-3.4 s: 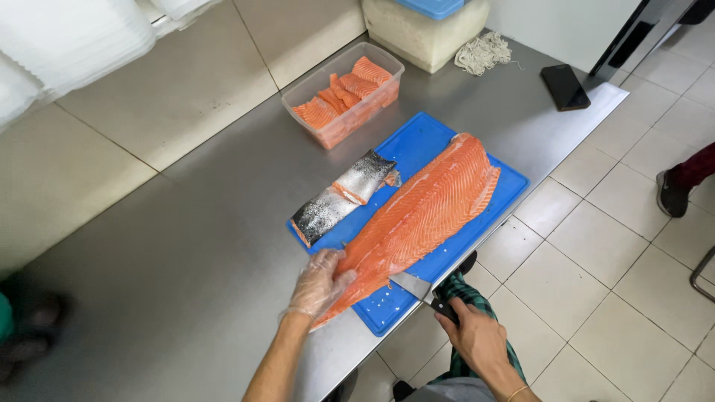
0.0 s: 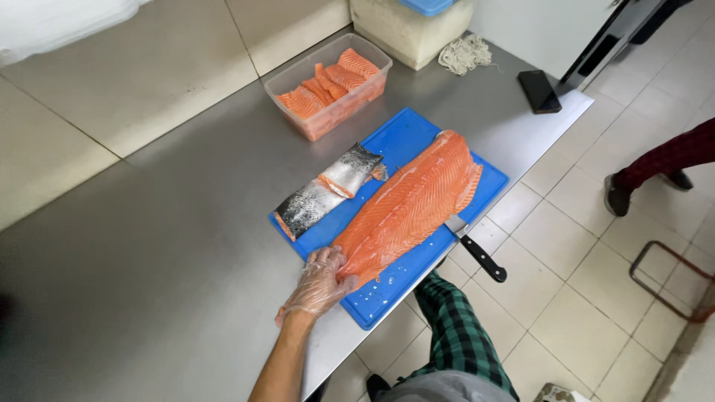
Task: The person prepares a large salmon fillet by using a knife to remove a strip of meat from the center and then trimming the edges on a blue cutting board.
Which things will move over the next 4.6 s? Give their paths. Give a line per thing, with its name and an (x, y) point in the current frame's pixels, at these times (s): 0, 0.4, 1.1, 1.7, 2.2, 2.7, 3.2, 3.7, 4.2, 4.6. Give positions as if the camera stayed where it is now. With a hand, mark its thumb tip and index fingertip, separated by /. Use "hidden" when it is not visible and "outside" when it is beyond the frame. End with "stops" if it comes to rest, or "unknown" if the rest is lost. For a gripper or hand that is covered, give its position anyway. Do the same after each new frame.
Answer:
black-handled knife: (458, 227) (458, 227) (458, 227) (458, 227) (458, 227) (463, 227) (469, 224) (473, 221) (479, 216) (485, 208)
large salmon fillet: (400, 218) (402, 218) (397, 215) (392, 214) (390, 221) (399, 212) (406, 209) (417, 203) stops
left hand: (356, 288)/(345, 272) (358, 286)/(347, 272) (354, 276)/(341, 276) (406, 251)/(389, 245) (424, 243)/(408, 235) (460, 204)/(434, 168) (448, 187)/(441, 160) stops

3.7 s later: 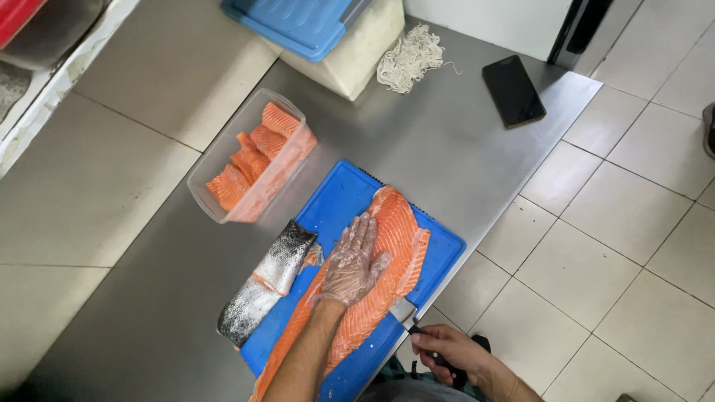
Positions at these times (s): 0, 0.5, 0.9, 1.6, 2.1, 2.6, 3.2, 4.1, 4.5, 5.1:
black-handled knife: (403, 312) (412, 301) (419, 291) (426, 286) (424, 265) (429, 249) (434, 236) (424, 219) (420, 213) (411, 199)
large salmon fillet: (343, 290) (345, 290) (346, 289) (349, 286) (351, 283) (354, 285) (357, 284) (357, 282) (357, 276) (351, 280)
left hand: (388, 262)/(375, 227) (388, 263)/(376, 229) (388, 264)/(376, 230) (397, 243)/(388, 208) (399, 239)/(391, 208) (398, 237)/(392, 205) (407, 230)/(396, 194) (411, 228)/(394, 189) stops
right hand: (411, 341)/(418, 358) (422, 328)/(429, 347) (432, 321)/(441, 339) (450, 328)/(471, 327) (449, 299)/(472, 299) (456, 282)/(478, 281) (469, 273)/(489, 270) (457, 246)/(474, 244) (453, 240)/(473, 237) (449, 222)/(465, 216)

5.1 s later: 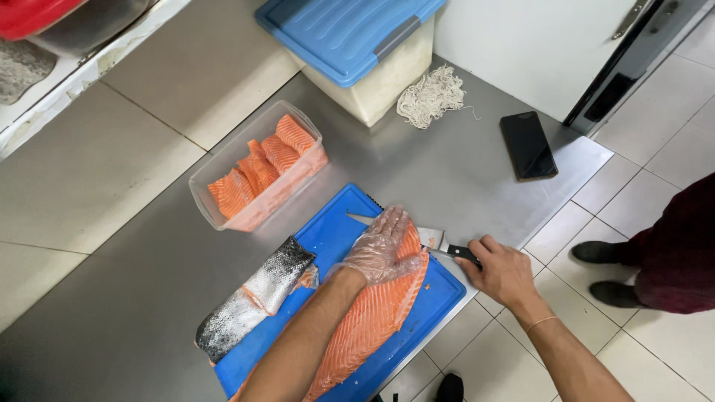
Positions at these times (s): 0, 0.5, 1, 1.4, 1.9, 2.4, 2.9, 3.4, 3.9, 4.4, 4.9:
black-handled knife: (426, 238) (409, 227) (418, 226) (374, 216) (373, 210) (382, 206) (414, 202) (440, 179) (448, 175) (314, 312) (305, 359)
large salmon fillet: (352, 310) (353, 313) (351, 317) (348, 316) (341, 320) (331, 319) (323, 333) (333, 330) (339, 328) (331, 336) (316, 348)
left hand: (420, 269)/(407, 223) (423, 269)/(403, 220) (420, 267)/(403, 219) (422, 267)/(401, 220) (423, 268)/(402, 220) (413, 296)/(398, 251) (383, 327)/(368, 294) (331, 389)/(301, 370) outside outside outside
right hand: (459, 266)/(476, 262) (429, 248)/(444, 243) (450, 251)/(464, 243) (423, 236)/(434, 228) (413, 229)/(425, 220) (412, 227)/(425, 216) (451, 232)/(461, 222) (466, 207)/(475, 203) (471, 223)/(473, 221) (358, 312)/(333, 299) (365, 325)/(322, 346)

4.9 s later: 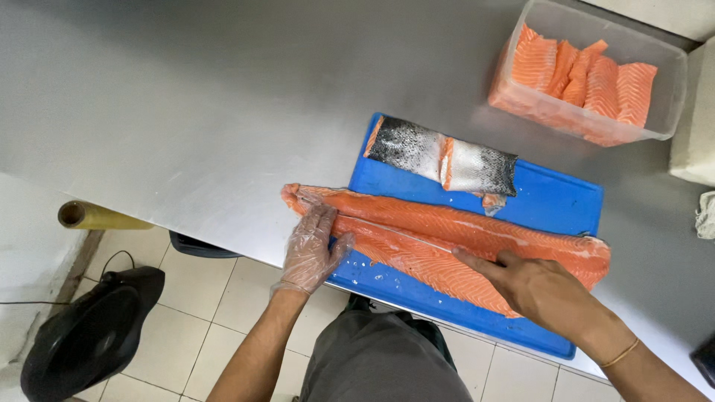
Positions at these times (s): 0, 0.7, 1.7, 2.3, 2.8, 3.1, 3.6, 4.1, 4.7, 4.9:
black-handled knife: (430, 242) (441, 244) (467, 256) (507, 266) (561, 282) (599, 291) (660, 296) (685, 307) outside outside
large salmon fillet: (447, 248) (445, 244) (451, 245) (453, 250) (450, 250) (445, 252) (464, 254) (480, 257) (470, 252) (457, 250)
left hand: (352, 242)/(335, 215) (387, 244)/(369, 205) (379, 236)/(366, 201) (378, 237)/(365, 199) (373, 237)/(359, 198) (371, 236)/(358, 200) (482, 277)/(470, 241) (536, 297)/(538, 272) (582, 315)/(589, 274) (589, 309)/(588, 274)
right hand: (511, 291)/(461, 257) (523, 286)/(469, 258) (569, 297)/(501, 268) (612, 316)/(535, 279) (671, 330)/(588, 297) outside/(624, 303) outside/(683, 310) outside/(714, 322) outside outside

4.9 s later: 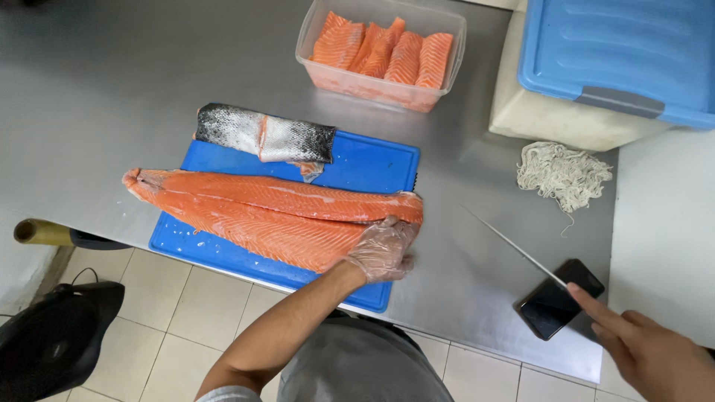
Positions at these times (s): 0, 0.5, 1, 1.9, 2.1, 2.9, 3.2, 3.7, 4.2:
black-handled knife: (541, 267) (530, 270) (514, 271) (451, 274) (436, 275) (339, 265) (302, 254) (292, 243) (290, 237)
large salmon fillet: (279, 218) (282, 215) (286, 216) (288, 218) (285, 216) (278, 215) (266, 211) (251, 208) (241, 207)
left hand: (414, 268)/(416, 235) (432, 276)/(440, 249) (345, 236)/(333, 229) (223, 205)/(215, 205) (209, 202)/(198, 208) (180, 199)/(179, 196) (169, 194)/(168, 186) (226, 234)/(217, 232) (220, 233)/(212, 236)
right hand: (602, 338)/(582, 291) (579, 341)/(564, 296) (553, 329)/(540, 286) unknown

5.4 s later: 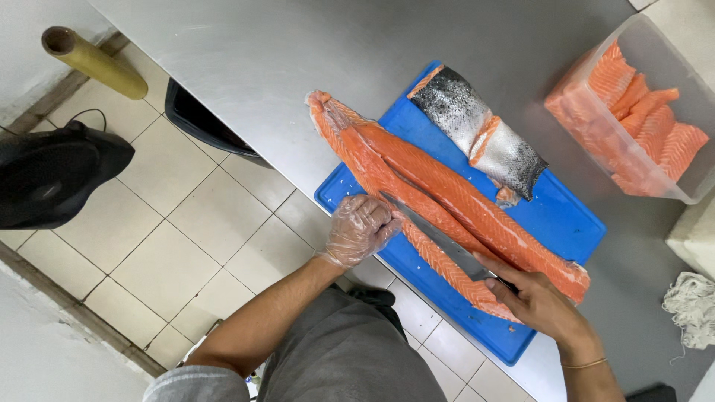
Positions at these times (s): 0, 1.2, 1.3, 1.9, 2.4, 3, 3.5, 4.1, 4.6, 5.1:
black-handled knife: (456, 252) (455, 275) (461, 284) (486, 327) (490, 311) (464, 287) (458, 281) (425, 233) (417, 229) (402, 215)
small salmon scrap: hidden hidden hidden hidden (395, 204) (277, 182) hidden hidden hidden hidden
left hand: (401, 220)/(387, 227) (402, 221)/(389, 226) (403, 222)/(389, 227) (404, 233)/(407, 223) (389, 217)/(394, 215) (281, 194)/(272, 186) (231, 142)/(218, 132) (310, 157)/(310, 148) (369, 180)/(357, 138) (366, 177)/(358, 140)
right hand: (491, 291)/(477, 262) (484, 318)/(475, 285) (489, 326)/(480, 292) (526, 378)/(516, 341) (517, 372)/(516, 333) (492, 341)/(490, 306) (486, 333)/(485, 299) (447, 278)/(445, 244) (436, 272)/(434, 238) (421, 253)/(418, 221)

